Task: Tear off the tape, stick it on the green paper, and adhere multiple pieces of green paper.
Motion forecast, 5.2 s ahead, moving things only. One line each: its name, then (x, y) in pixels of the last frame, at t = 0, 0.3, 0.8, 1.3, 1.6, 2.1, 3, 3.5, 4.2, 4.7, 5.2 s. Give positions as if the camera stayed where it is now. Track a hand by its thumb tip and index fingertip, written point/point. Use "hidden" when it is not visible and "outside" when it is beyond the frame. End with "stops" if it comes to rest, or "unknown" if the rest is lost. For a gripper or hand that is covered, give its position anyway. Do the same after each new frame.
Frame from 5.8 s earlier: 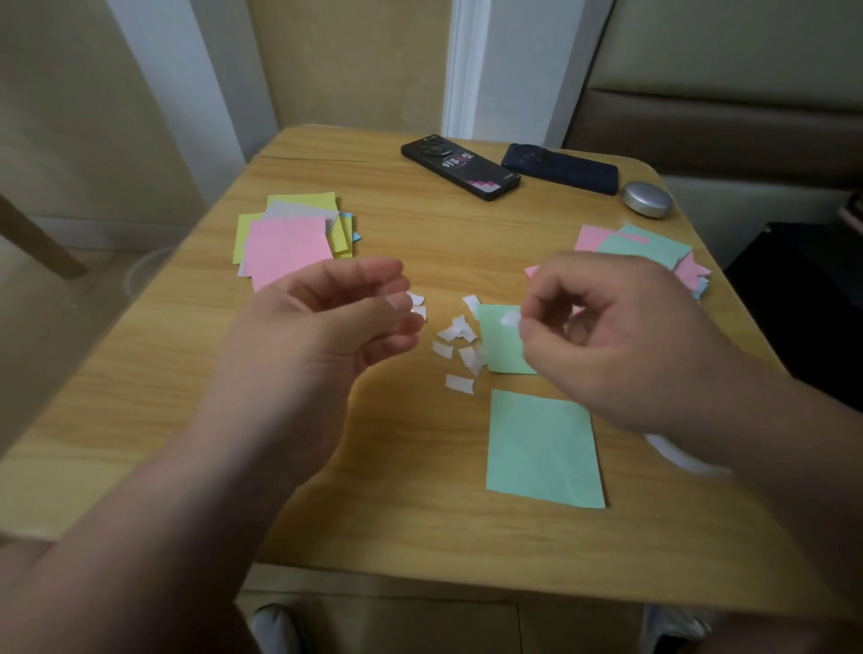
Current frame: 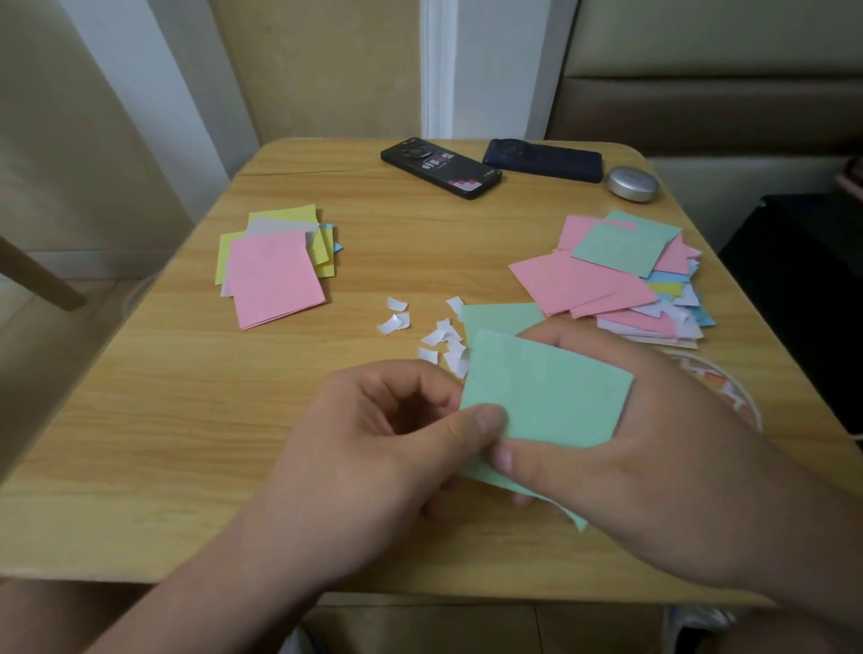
green paper square: (539, 418) (541, 428) (547, 434) (567, 458) stops
roll of white double-sided tape: (704, 395) (704, 395) (703, 408) (686, 406) (622, 445) (549, 411) (526, 434) (554, 345) (655, 330) (648, 371) hidden
small piece of white tape: hidden hidden hidden hidden hidden hidden hidden hidden (438, 341) (497, 344) (558, 347)
left hand: (509, 424)/(476, 438) (458, 414)/(442, 410) (537, 539)/(515, 470) (569, 437)/(556, 397) (643, 452)/(619, 384) (534, 418)/(543, 389) (510, 381)/(513, 360) (473, 286)/(481, 283) (465, 364)/(454, 345) (516, 377)/(508, 380) (536, 475)/(570, 364)
right hand: (469, 454)/(478, 356) (513, 427)/(508, 341) (622, 362)/(623, 311) (646, 398)/(637, 393) (603, 466)/(578, 420) (546, 422)/(525, 333) (488, 378)/(467, 379) (490, 316)/(485, 338) (638, 345)/(609, 242) (616, 380)/(620, 357) (560, 376)/(535, 399)

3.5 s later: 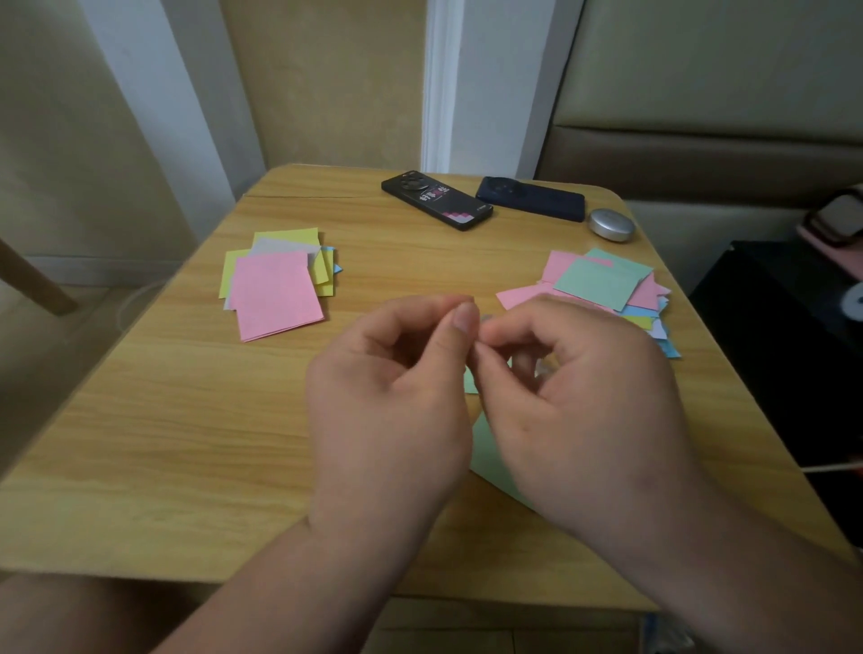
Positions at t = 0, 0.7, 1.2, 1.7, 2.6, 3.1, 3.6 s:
roll of white double-sided tape: (529, 367) (621, 359) (615, 395) hidden hidden hidden hidden
small piece of white tape: hidden (429, 359) (480, 364) (533, 369) (537, 367) hidden hidden
left hand: (462, 312)/(469, 310) (452, 381)/(443, 364) (496, 394)/(489, 397) (510, 480)/(543, 385) (508, 493)/(554, 375) (543, 471)/(573, 359) (524, 481)/(543, 369)
right hand: (475, 340)/(471, 358) (608, 372)/(583, 279) (588, 403)/(592, 383) (533, 394)/(512, 414) (543, 381)/(511, 401) (545, 389)/(513, 403) (556, 392)/(535, 407)

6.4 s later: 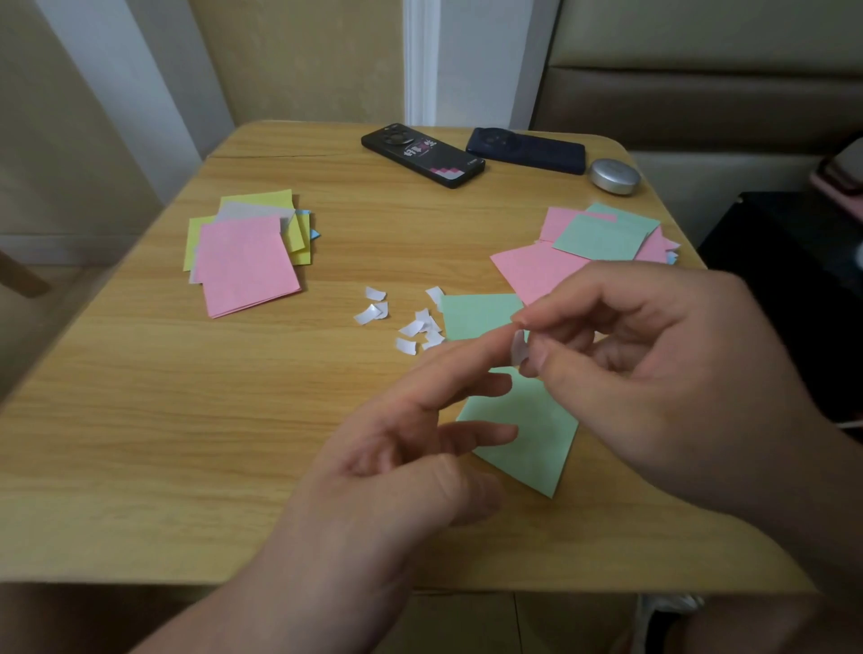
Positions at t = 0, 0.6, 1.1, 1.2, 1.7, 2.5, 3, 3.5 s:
left hand: (483, 523)/(540, 363) (499, 511)/(542, 344) (495, 507)/(543, 345) (498, 508)/(541, 345) (496, 507)/(539, 335) (501, 512)/(539, 336) (481, 534)/(542, 359) (497, 489)/(533, 332)
right hand: (530, 343)/(516, 336) (527, 346)/(510, 343) (533, 341)/(512, 347) (535, 338)/(513, 349) (539, 356)/(513, 343) (518, 351)/(521, 320) (530, 342)/(517, 340) (524, 354)/(509, 370)

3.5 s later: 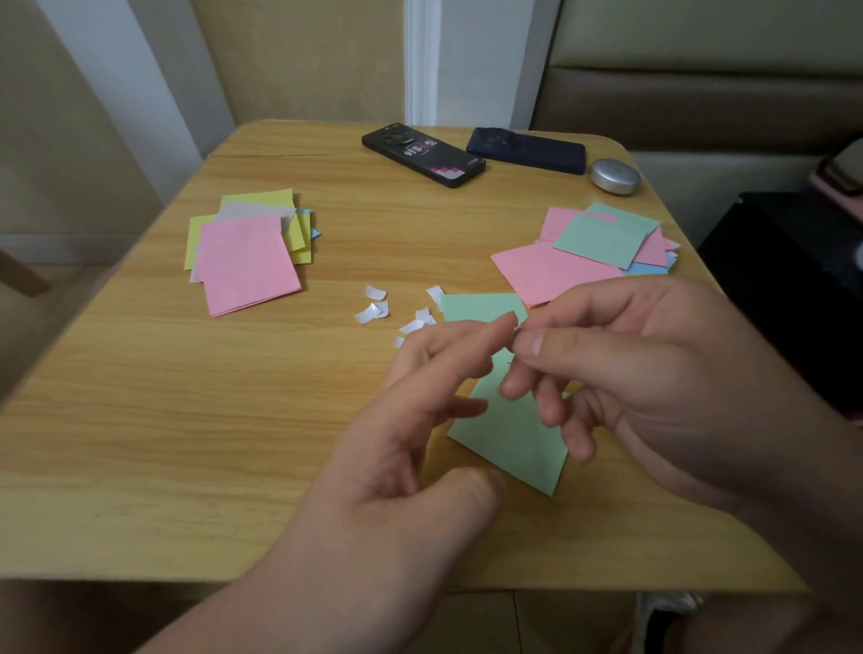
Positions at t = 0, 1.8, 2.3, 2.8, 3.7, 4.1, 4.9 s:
small piece of white tape: (512, 338) (494, 319) (490, 315) (494, 314) (501, 316) (499, 318) (485, 349)
left hand: (498, 486)/(533, 331) (325, 316)/(468, 335) unknown
right hand: (524, 352)/(509, 369) (514, 354)/(511, 299) (499, 368)/(514, 265) (495, 379)/(516, 262) (495, 386)/(515, 252) (491, 384)/(506, 256) (506, 358)/(516, 263)

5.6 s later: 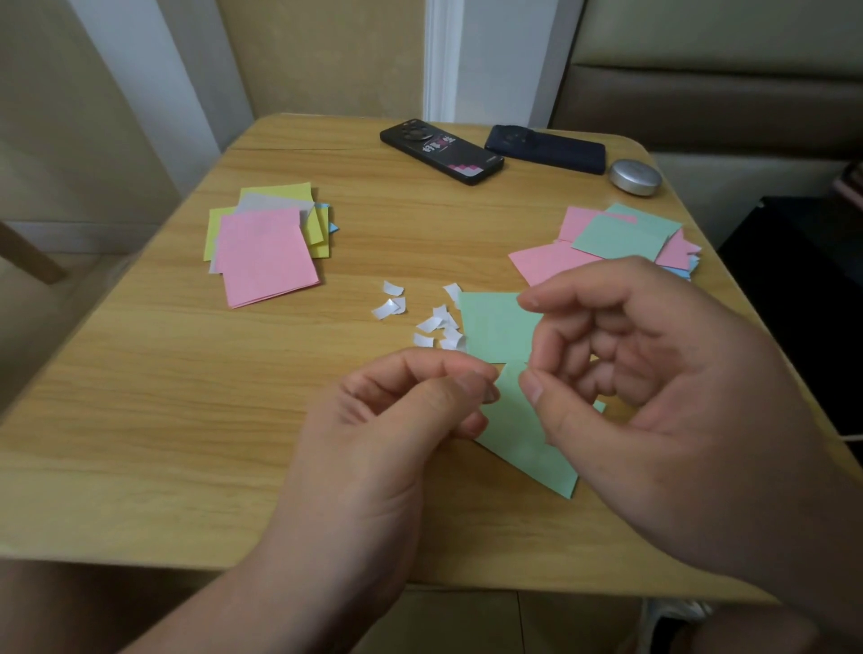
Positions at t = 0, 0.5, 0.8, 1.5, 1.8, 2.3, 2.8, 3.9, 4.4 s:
green paper square: (529, 432) (529, 432) (529, 432) (529, 432) (529, 432) (529, 432) (529, 432) (529, 432) (563, 434)
small piece of white tape: (497, 365) (485, 378) (517, 357) (522, 355) (514, 348) (501, 353) (429, 321) hidden hidden
left hand: (487, 403)/(497, 397) (483, 435)/(507, 390) (484, 462)/(540, 373) (484, 466)/(533, 379) (461, 429)/(523, 353) (435, 365)/(455, 327) (403, 315)/(410, 297) (484, 387)/(492, 353) (494, 396)/(489, 338)
right hand: (525, 382)/(518, 310) (520, 383)/(516, 306) (528, 352)/(556, 245) (527, 354)/(586, 243) (524, 358)/(581, 265) (503, 345)/(540, 241) (438, 313)/(441, 315) (556, 368)/(587, 329) (520, 437)/(556, 410)

